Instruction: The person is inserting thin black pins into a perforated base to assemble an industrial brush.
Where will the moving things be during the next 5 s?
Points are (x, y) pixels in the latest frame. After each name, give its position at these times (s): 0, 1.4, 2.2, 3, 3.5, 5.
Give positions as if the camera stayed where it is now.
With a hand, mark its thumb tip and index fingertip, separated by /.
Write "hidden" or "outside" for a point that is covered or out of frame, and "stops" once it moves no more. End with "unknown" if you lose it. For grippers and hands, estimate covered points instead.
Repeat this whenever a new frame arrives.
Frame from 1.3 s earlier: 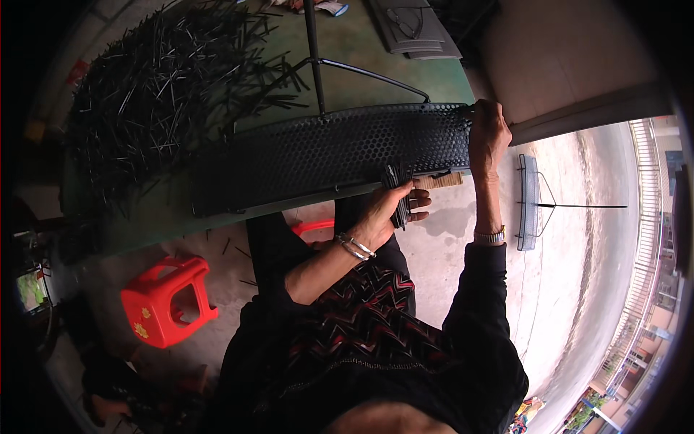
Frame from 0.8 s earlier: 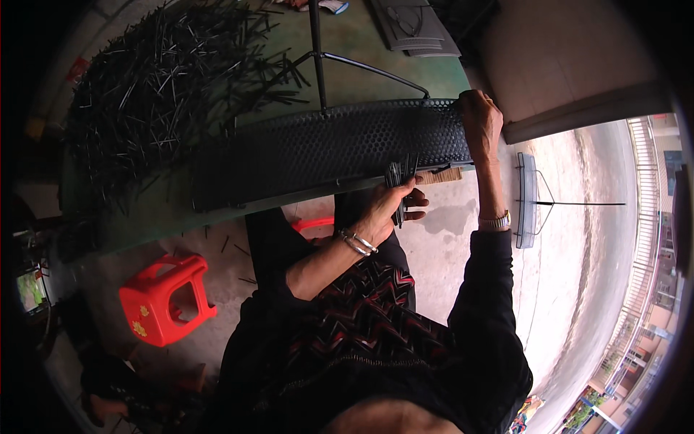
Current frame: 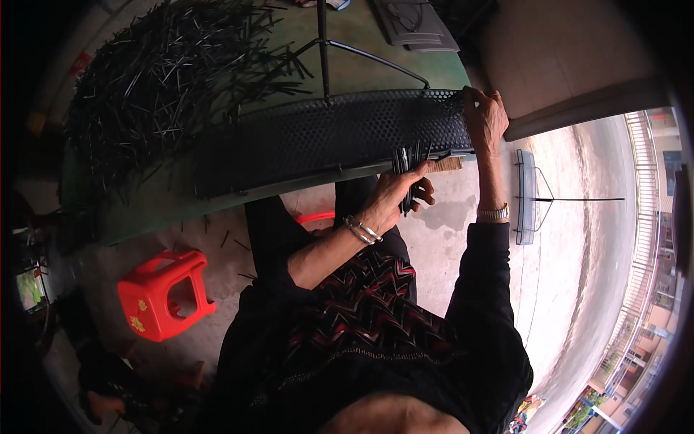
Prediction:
few thin black pins: (463, 100) (477, 106) (468, 102) (484, 116) (475, 111) (471, 108)
right hand: (468, 92)/(470, 85) (491, 106)/(487, 101) (470, 101)/(471, 92) (504, 116)/(501, 112) (489, 110)/(485, 108) (482, 105)/(481, 101)

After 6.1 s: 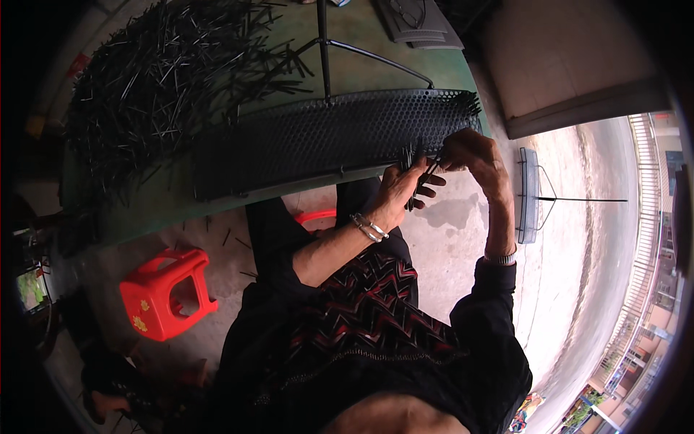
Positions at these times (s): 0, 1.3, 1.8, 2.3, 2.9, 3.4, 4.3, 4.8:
few thin black pins: (433, 167) (469, 91) (465, 94) hidden hidden hidden hidden hidden
few thin black pins: hidden hidden hidden hidden (438, 165) (483, 105) (472, 103) hidden
left hand: (426, 156)/(435, 167) (423, 169)/(430, 175) (423, 164)/(429, 175) (427, 162)/(434, 171) (437, 171)/(442, 174) (429, 170)/(432, 178) (418, 160)/(424, 170) (435, 165)/(440, 169)
right hand: (456, 141)/(450, 143) (479, 83)/(475, 80) (468, 88)/(470, 81) (439, 139)/(436, 134) (448, 151)/(443, 152) (501, 104)/(497, 100) (478, 103)/(478, 94) (463, 127)/(466, 115)

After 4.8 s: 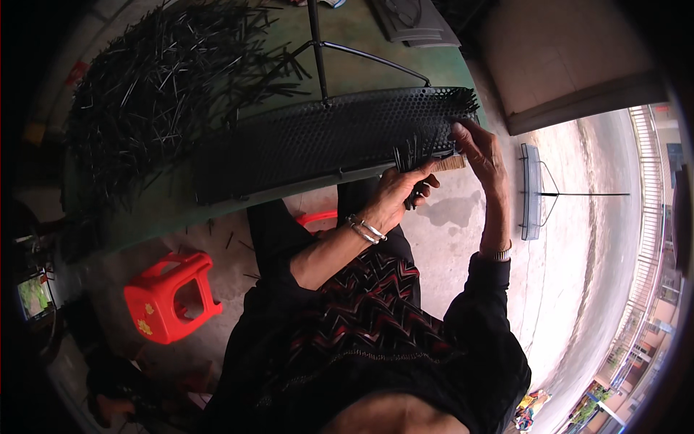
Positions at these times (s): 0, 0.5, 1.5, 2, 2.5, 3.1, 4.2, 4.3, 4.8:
few thin black pins: hidden (439, 165) (474, 106) (475, 111) hidden hidden hidden hidden hidden
few thin black pins: hidden hidden hidden hidden hidden (442, 165) (463, 102) (464, 101) (455, 89)
left hand: (432, 164)/(438, 168) (436, 167)/(442, 172) (416, 166)/(424, 172) (425, 165)/(430, 172) (434, 167)/(437, 173) (436, 160)/(439, 169) (418, 162)/(426, 169) (417, 161)/(424, 170) (423, 158)/(423, 169)
right hand: (459, 124)/(462, 112) (452, 150)/(448, 152) (481, 106)/(481, 101) (481, 109)/(483, 102) (449, 150)/(445, 152) (461, 147)/(456, 148) (478, 95)/(477, 92) (478, 95)/(477, 91) (463, 83)/(462, 79)

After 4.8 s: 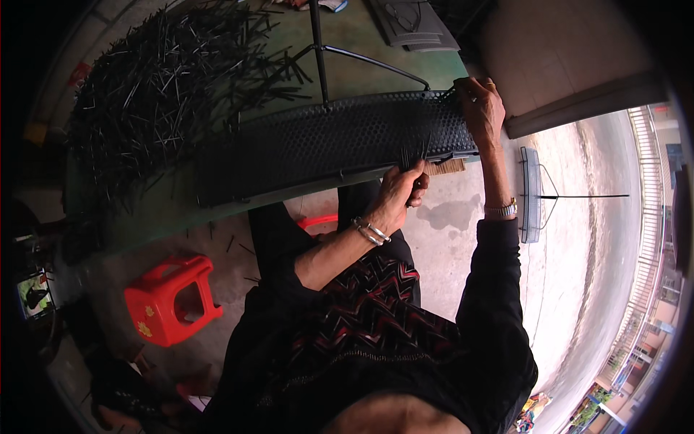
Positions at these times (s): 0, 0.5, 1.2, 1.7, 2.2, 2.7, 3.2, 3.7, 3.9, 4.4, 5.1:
few thin black pins: hidden hidden (431, 157) (473, 108) (467, 104) (462, 100) (463, 100) hidden hidden hidden hidden
few thin black pins: hidden hidden hidden hidden hidden hidden hidden hidden hidden (465, 130) (477, 112)
left hand: (423, 161)/(423, 172) (425, 161)/(430, 170) stops
right hand: (463, 86)/(462, 82) (455, 88)/(456, 81) (442, 148)/(436, 145) (485, 101)/(483, 95) (476, 94)/(473, 93) (467, 94)/(467, 92) (466, 91)/(471, 94) (457, 112)/(460, 104) (443, 140)/(438, 136) (487, 124)/(483, 120) (489, 108)/(486, 103)

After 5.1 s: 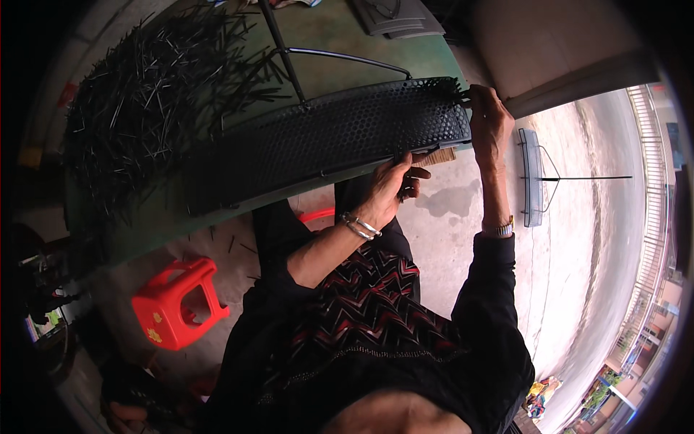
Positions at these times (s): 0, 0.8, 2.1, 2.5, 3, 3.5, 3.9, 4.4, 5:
bundle of thin black pins: (402, 171) (403, 163) (401, 157) (403, 156) (404, 161) (409, 171) (408, 166) (415, 163) (417, 160)
few thin black pins: hidden hidden hidden hidden (473, 123) (466, 106) (463, 104) (460, 97) hidden
left hand: (410, 153)/(422, 161) (412, 153)/(422, 166) (412, 148)/(424, 163) (417, 148)/(423, 164) (416, 149)/(423, 165) (416, 151)/(427, 162) (417, 152)/(427, 165) (422, 152)/(434, 168) (426, 155)/(435, 169)
right hand: (476, 94)/(473, 88) (459, 92)/(456, 80) (468, 93)/(463, 80) (446, 118)/(448, 108) (491, 121)/(487, 118) (486, 104)/(484, 104) (477, 100)/(477, 98) (465, 99)/(464, 94) (466, 109)/(469, 102)

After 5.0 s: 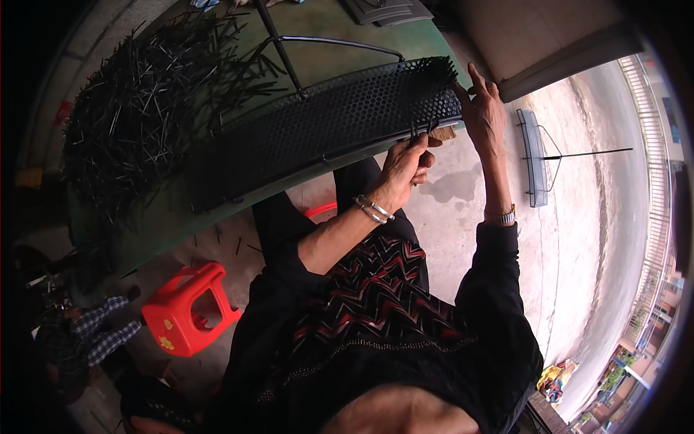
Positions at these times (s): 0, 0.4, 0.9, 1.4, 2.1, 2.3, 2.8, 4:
bundle of thin black pins: (418, 140) (419, 143) (414, 145) (420, 142) (423, 142) (420, 141) (432, 142) hidden
thin black pin: hidden (449, 116) (461, 80) hidden hidden hidden hidden hidden
left hand: (426, 133)/(437, 147) (418, 128)/(428, 144) (415, 133)/(426, 145) (429, 134)/(439, 147) (431, 143)/(441, 161) (429, 144)/(438, 163) (439, 147)/(446, 168) (423, 141)/(427, 154)
right hand: (462, 86)/(463, 79) (474, 104)/(471, 102) (476, 78)/(475, 75) (455, 111)/(454, 109) (486, 79)/(487, 77) (482, 80)/(482, 79) (460, 83)/(461, 79) (491, 101)/(496, 95)

